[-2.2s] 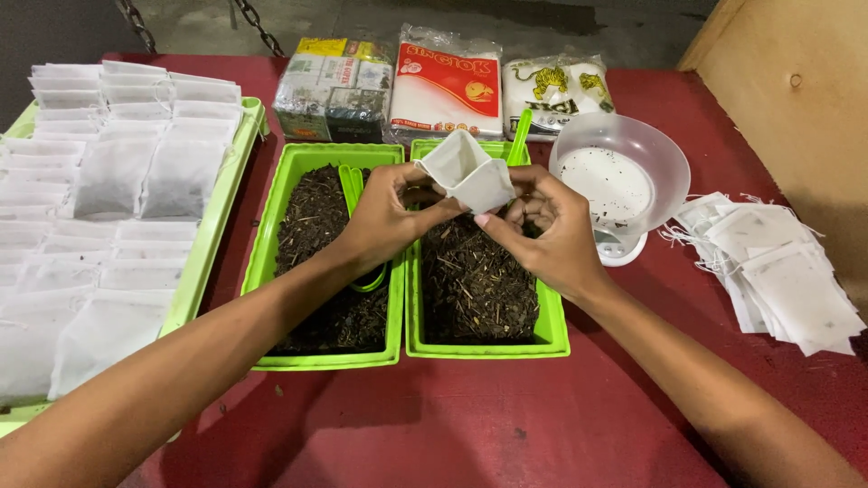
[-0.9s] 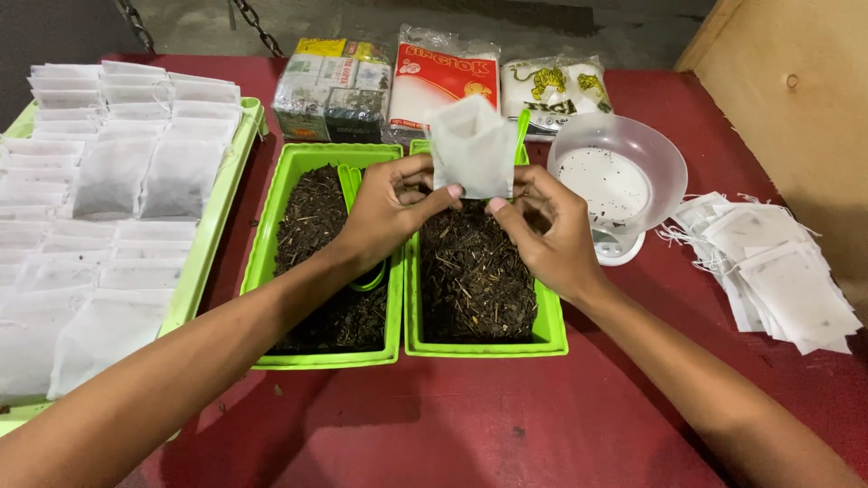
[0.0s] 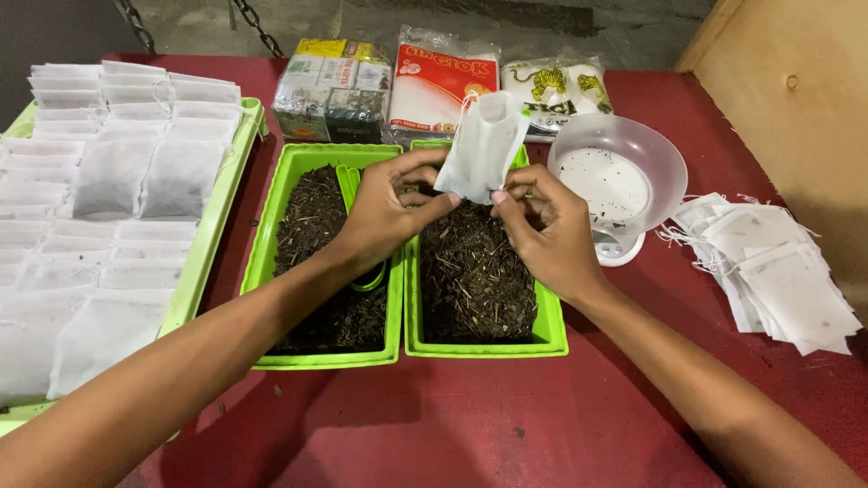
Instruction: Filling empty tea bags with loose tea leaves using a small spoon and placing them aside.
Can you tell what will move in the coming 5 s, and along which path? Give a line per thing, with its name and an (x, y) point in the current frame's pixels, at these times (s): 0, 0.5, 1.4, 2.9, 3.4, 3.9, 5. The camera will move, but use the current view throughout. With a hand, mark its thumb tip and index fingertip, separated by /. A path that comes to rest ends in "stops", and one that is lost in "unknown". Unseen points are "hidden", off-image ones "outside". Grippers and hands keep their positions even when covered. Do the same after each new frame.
white drawstring tea bag: (481, 149) (466, 152) (471, 156) (456, 157) stops
left hand: (461, 202)/(457, 156) (471, 204)/(467, 176) (472, 195)/(471, 191) (471, 183)/(453, 180) (465, 191)/(453, 191) (465, 189)/(451, 192) (464, 184)/(453, 187)
right hand: (502, 201)/(497, 189) (508, 198)/(503, 184) (493, 207)/(488, 191) (515, 189)/(511, 206) (519, 187)/(512, 192) (520, 189)/(513, 199) (504, 193)/(514, 194)

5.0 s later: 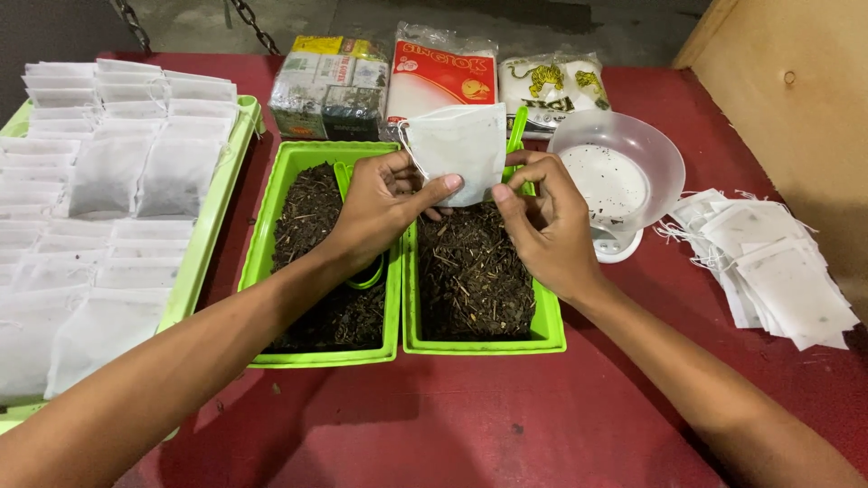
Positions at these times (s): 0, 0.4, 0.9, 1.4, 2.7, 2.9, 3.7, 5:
white drawstring tea bag: (458, 155) (460, 155) (461, 156) (478, 162) (473, 187) (453, 174) (447, 166) (442, 158)
green plastic spoon: (513, 146) (513, 146) (513, 146) (513, 146) (513, 146) (513, 146) (487, 157) (483, 155)
left hand: (461, 180)/(450, 183) (460, 183)/(450, 187) (463, 184)/(447, 190) (466, 195)/(449, 194) (450, 177)/(457, 169) (429, 156)/(439, 153) (425, 157)/(429, 139) (423, 153)/(433, 147)
right hand: (501, 189)/(511, 191) (504, 191)/(506, 193) (523, 188)/(512, 203) (497, 192)/(491, 195) (501, 187)/(501, 181) (514, 166)/(513, 147) (494, 160)/(480, 141) (498, 182)/(495, 175)

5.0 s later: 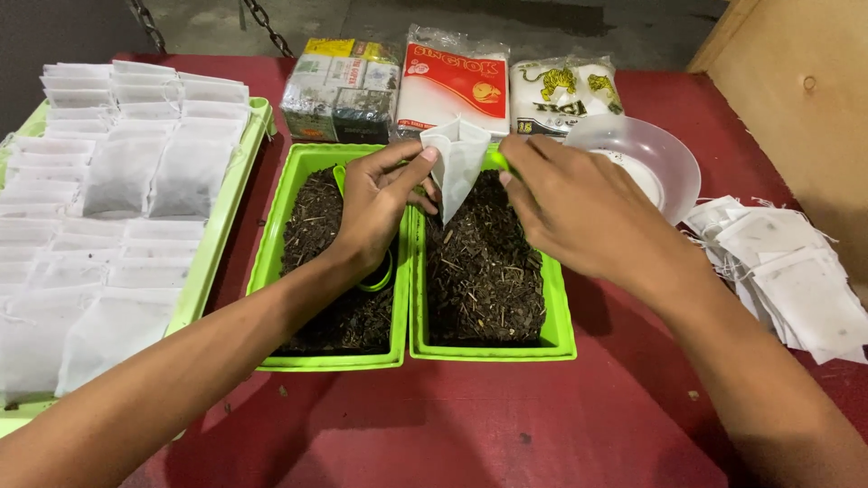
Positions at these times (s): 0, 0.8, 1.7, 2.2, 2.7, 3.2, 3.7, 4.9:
white drawstring tea bag: (456, 163) (463, 169) (470, 184) (477, 195) (477, 199) (463, 172) (462, 170) (462, 183)
green plastic spoon: (498, 160) (532, 191) (537, 177) (586, 107) (573, 96) (551, 120) (530, 171) (526, 184)
left hand: (436, 157)/(446, 151) (443, 165)/(451, 156) (451, 173)/(458, 161) (461, 183)/(465, 182) (464, 185)/(466, 174) (437, 164)/(451, 171) (442, 163)/(446, 147) (449, 165)/(452, 153)
right hand: (512, 188)/(509, 180) (521, 168)/(531, 172) (545, 149)/(534, 149) (605, 68)/(603, 62) (592, 64)/(590, 58) (558, 99)/(553, 88) (528, 153)/(550, 146) (537, 166)/(529, 146)

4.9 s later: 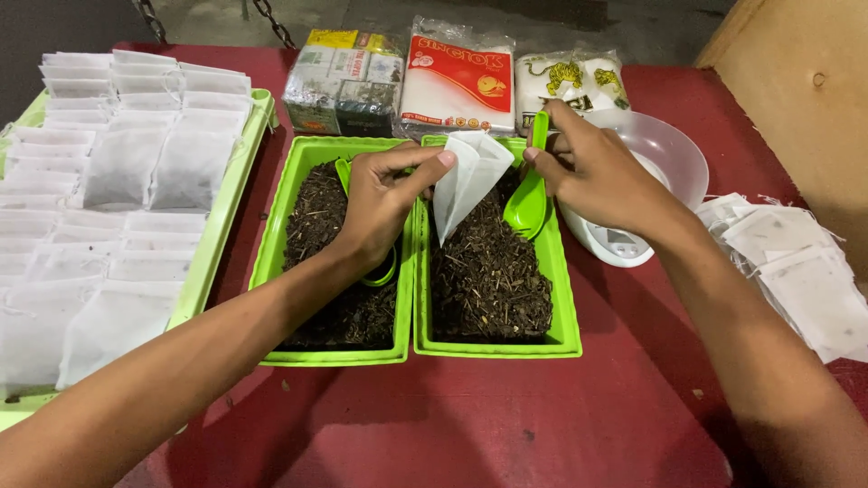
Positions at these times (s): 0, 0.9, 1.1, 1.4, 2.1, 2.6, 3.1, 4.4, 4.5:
white drawstring tea bag: (467, 178) (478, 183) (481, 191) (482, 196) (469, 168) (457, 183) (470, 151) (499, 146) (502, 148)
green plastic spoon: (533, 179) (576, 122) (592, 102) (589, 94) (551, 125) (519, 222) stops
left hand: (454, 159)/(457, 147) (461, 173)/(467, 161) (464, 177)/(471, 169) (471, 181)/(475, 175) (440, 153)/(457, 151) (437, 163)/(452, 152) (459, 167)/(465, 136) (485, 201)/(485, 180) (486, 206)/(486, 183)
right hand: (543, 161)/(535, 140) (593, 84)/(604, 68) (631, 47)/(654, 45) (635, 43)/(671, 36) (567, 88)/(578, 76) (515, 171)/(506, 133) (490, 175)/(481, 157) (506, 212)/(509, 181) (506, 212)/(505, 186)

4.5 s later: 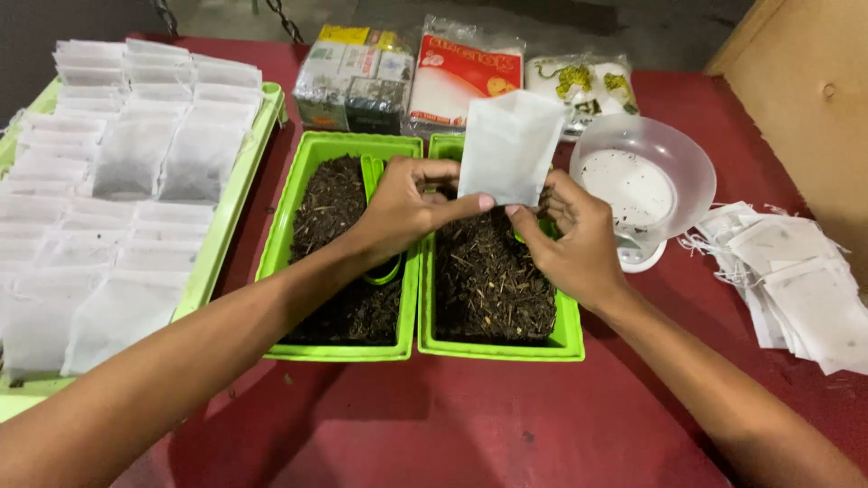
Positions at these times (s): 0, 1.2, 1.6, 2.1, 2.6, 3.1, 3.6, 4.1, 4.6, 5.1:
white drawstring tea bag: (509, 149) (505, 155) (509, 155) (505, 151) (504, 155) (492, 145) (489, 143) (492, 143) (498, 212) (507, 222)
left hand: (491, 206)/(492, 184) (492, 206)/(490, 197) (492, 206)/(491, 194) (483, 209)/(482, 168) (493, 212)/(493, 173) (484, 192)/(489, 172) (480, 191)/(486, 174) (487, 195)/(488, 175) (483, 205)/(481, 169) (484, 206)/(489, 171)
right hand: (510, 213)/(511, 187) (506, 210)/(505, 194) (508, 208)/(506, 198) (519, 211)/(515, 196) (529, 197)/(520, 194) (543, 193)/(533, 203) (551, 186)/(539, 193) (533, 199)/(525, 191) (523, 220)/(522, 184) (514, 239)/(522, 190)

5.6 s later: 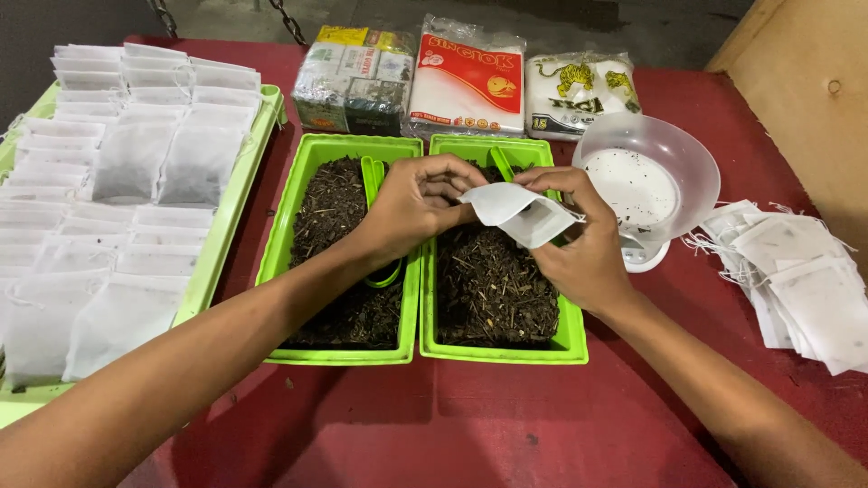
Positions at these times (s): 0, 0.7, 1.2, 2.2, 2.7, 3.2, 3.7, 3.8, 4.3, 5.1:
white drawstring tea bag: (518, 213) (522, 218) (515, 173) (526, 170) (506, 159) (510, 162) (525, 151) (522, 153) (513, 153) (509, 166)
left hand: (489, 209)/(489, 177) (493, 217)/(489, 188) (491, 202)/(496, 186) (487, 204)/(486, 184) (491, 207)/(490, 192) (485, 197)/(482, 165) (485, 207)/(489, 170) (490, 212)/(488, 183) (488, 206)/(474, 190) (490, 206)/(499, 179)
right hand: (514, 224)/(528, 186) (527, 220)/(525, 196) (518, 223)/(524, 176) (554, 193)/(549, 190) (538, 203)/(534, 189) (523, 211)/(523, 191) (527, 207)/(536, 184) (525, 205)/(539, 183) (534, 212)/(525, 191) (505, 228)/(513, 207)

